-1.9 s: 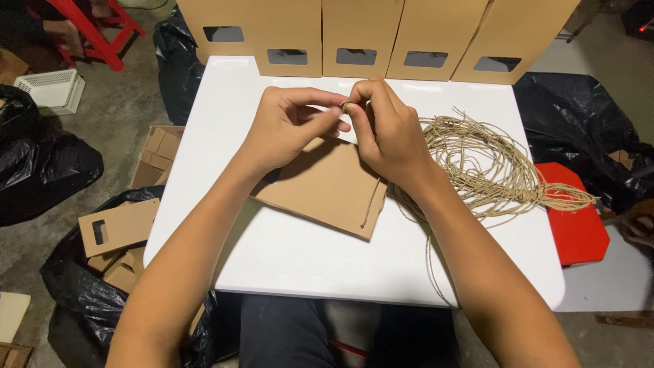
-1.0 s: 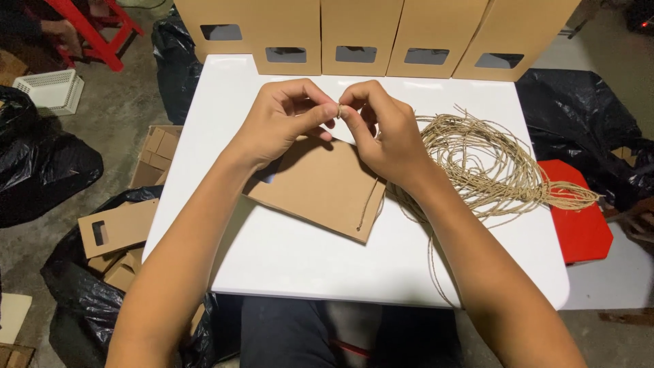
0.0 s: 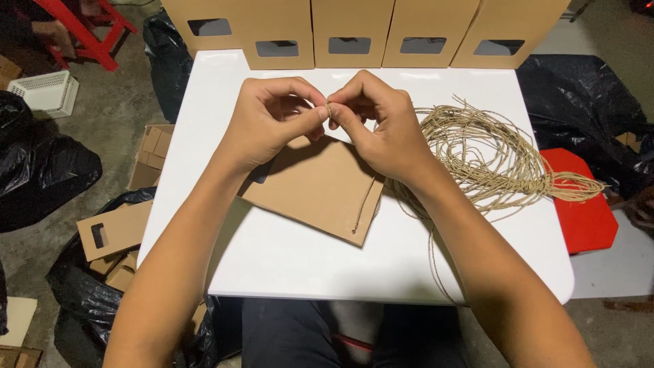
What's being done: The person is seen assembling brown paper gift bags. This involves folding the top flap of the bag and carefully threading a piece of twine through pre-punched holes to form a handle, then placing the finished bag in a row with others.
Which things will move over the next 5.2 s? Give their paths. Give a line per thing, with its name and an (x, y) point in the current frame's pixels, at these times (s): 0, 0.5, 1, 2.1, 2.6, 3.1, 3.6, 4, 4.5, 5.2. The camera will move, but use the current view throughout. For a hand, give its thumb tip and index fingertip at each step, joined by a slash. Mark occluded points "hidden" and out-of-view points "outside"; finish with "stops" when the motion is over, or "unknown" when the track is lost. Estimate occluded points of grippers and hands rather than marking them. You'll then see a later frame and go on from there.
knotted piece of twine: (328, 107) (325, 105) (322, 101) (326, 88) (330, 91) (331, 98) (326, 96) (335, 102) (332, 105) (324, 89)
left hand: (329, 115)/(328, 107) (323, 102)/(320, 111) (319, 91)/(311, 103) (324, 100)/(329, 78) (328, 95)/(328, 87) (329, 100)/(324, 97) (322, 95)/(322, 95) (328, 98)/(325, 102) (325, 99)/(317, 104) (314, 80)/(312, 86)
right hand: (327, 105)/(328, 104) (331, 104)/(327, 103) (331, 103)/(334, 106) (341, 92)/(333, 90) (336, 100)/(333, 101) (337, 106)/(336, 109) (327, 107)/(321, 93) (335, 107)/(335, 104) (335, 94)/(336, 110) (329, 96)/(334, 99)

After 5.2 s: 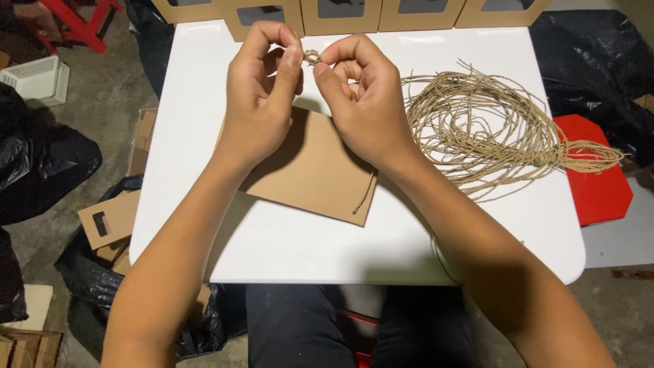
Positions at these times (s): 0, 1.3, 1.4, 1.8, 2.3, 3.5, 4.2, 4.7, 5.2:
brown paper gift bag with window: (304, 167) (304, 167) (304, 167) (304, 167) (304, 167) (304, 167) (304, 167) (304, 167) (273, 184)
knotted piece of twine: (311, 57) (313, 60) (311, 59) (307, 59) (304, 58) (322, 64) (311, 71) (341, 37) outside
left hand: (298, 47)/(297, 54) (301, 53)/(301, 62) (300, 51)/(301, 62) (299, 54)/(302, 63) (299, 51)/(300, 65) (318, 67)/(326, 56) (304, 69)/(299, 61) (329, 92)/(305, 87) (381, 164)/(344, 171)
right hand: (317, 66)/(323, 69) (321, 69)/(319, 62) (315, 68)/(321, 62) (308, 68)/(323, 63) (308, 68)/(317, 72) (330, 57)/(334, 73) (322, 62)/(312, 79) (346, 36)/(340, 47) (372, 16)/(362, 18)

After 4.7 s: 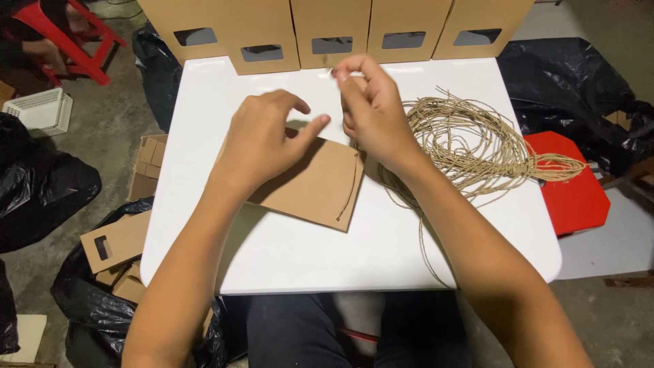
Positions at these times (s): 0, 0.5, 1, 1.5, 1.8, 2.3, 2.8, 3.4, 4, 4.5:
brown paper gift bag with window: (294, 179) (286, 192) (282, 204) (342, 233) (370, 226) (358, 256) (355, 263) (359, 226) (319, 148) (306, 141)
knotted piece of twine: (335, 74) (361, 38) (372, 38) (366, 36) (370, 47) (353, 56) (337, 80) (351, 66) (376, 55) (359, 56)
left hand: (325, 119)/(304, 114) (372, 178)/(340, 186) (350, 149)/(336, 164) (360, 163)/(347, 170) (366, 145)/(380, 148) (378, 162)/(392, 170) (381, 174)/(393, 179) (343, 136)/(362, 143) (282, 76)/(296, 78) (268, 76)/(275, 72)
right hand: (339, 73)/(334, 82) (360, 56)/(352, 59) (371, 50)/(371, 55) (368, 49)/(360, 52) (370, 54)/(366, 67) (354, 62)/(349, 72) (338, 90)/(338, 92) (350, 71)/(352, 73) (375, 59)/(366, 64) (355, 65)/(352, 69)

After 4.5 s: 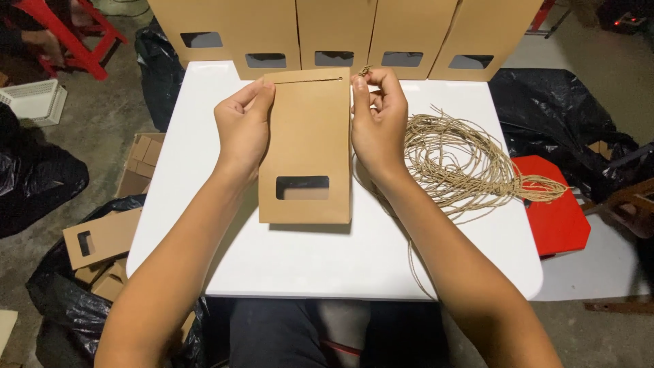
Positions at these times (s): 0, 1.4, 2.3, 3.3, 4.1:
brown paper gift bag with window: (307, 148) (324, 150) (322, 163) (320, 186) (319, 192)
knotted piece of twine: (363, 72) (355, 75) (347, 99) (328, 131) (326, 137)
left hand: (274, 84)/(280, 80) (285, 80)/(302, 70) (297, 100)/(297, 90) (320, 131)/(312, 133) (324, 128)/(311, 137)
right hand: (359, 80)/(356, 83) (360, 80)/(359, 80) (357, 102)/(353, 96) (339, 129)/(333, 126) (333, 139)/(324, 135)

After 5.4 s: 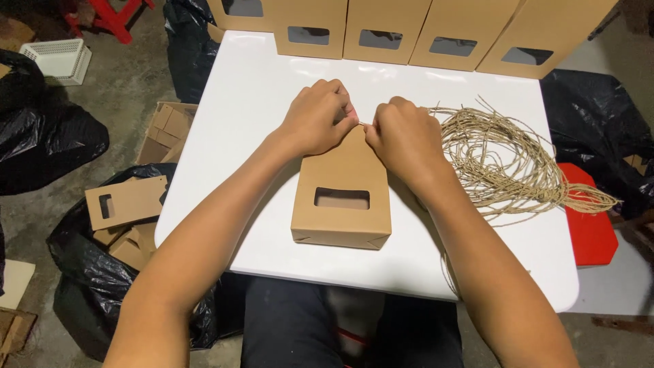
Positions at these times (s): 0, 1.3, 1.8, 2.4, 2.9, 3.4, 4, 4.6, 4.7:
brown paper gift bag with window: (342, 182) (358, 202) (346, 191) (328, 187) (318, 190) stops
knotted piece of twine: (363, 125) (360, 137) (363, 126) (360, 118) (354, 130) (352, 134) stops
left hand: (353, 119)/(344, 124) (354, 137)/(363, 144) (357, 123)/(364, 132) (356, 110)/(358, 122) (347, 121)/(346, 128) (347, 129)/(340, 142) (349, 132)/(345, 135) (354, 148)/(350, 139) (363, 161)/(354, 142)
right hand: (376, 127)/(385, 137) (370, 134)/(377, 142) (372, 127)/(373, 130) (369, 112)/(374, 121) (355, 127)/(362, 133) (354, 136)/(364, 146) (358, 135)/(365, 143) (363, 140)/(364, 147) (366, 141)/(363, 148)

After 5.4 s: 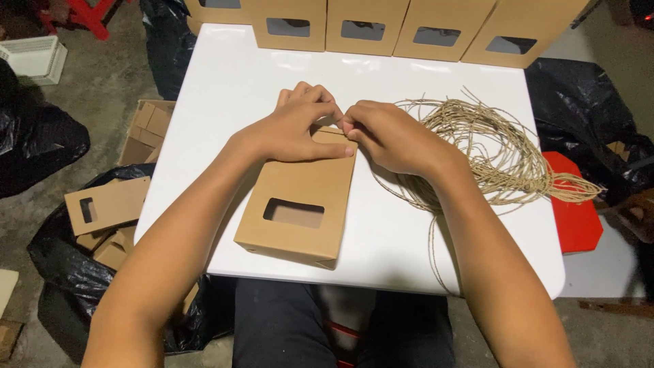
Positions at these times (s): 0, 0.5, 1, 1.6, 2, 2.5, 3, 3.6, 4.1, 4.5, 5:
brown paper gift bag with window: (299, 194) (298, 185) (319, 93) (295, 52) (294, 48) (217, 29) (190, 21) (195, 25) (201, 22) (206, 19) (206, 17)
knotted piece of twine: (339, 129) (337, 121) (327, 1) (335, 1) outside outside hidden hidden hidden hidden hidden
left hand: (352, 159)/(337, 136) (342, 141)/(323, 131) (272, 28)/outside (279, 59)/(276, 30) (301, 64)/(278, 30) (236, 52)/(196, 15) (200, 37)/outside (199, 29)/outside (203, 21)/outside (210, 18)/outside (204, 39)/outside
right hand: (351, 132)/(354, 140) (346, 123)/(342, 107) (353, 87)/(347, 49) (339, 106)/(352, 46) (338, 108)/(350, 51) (329, 128)/(320, 93) (324, 133)/(317, 105) (324, 134)/(316, 115) stops

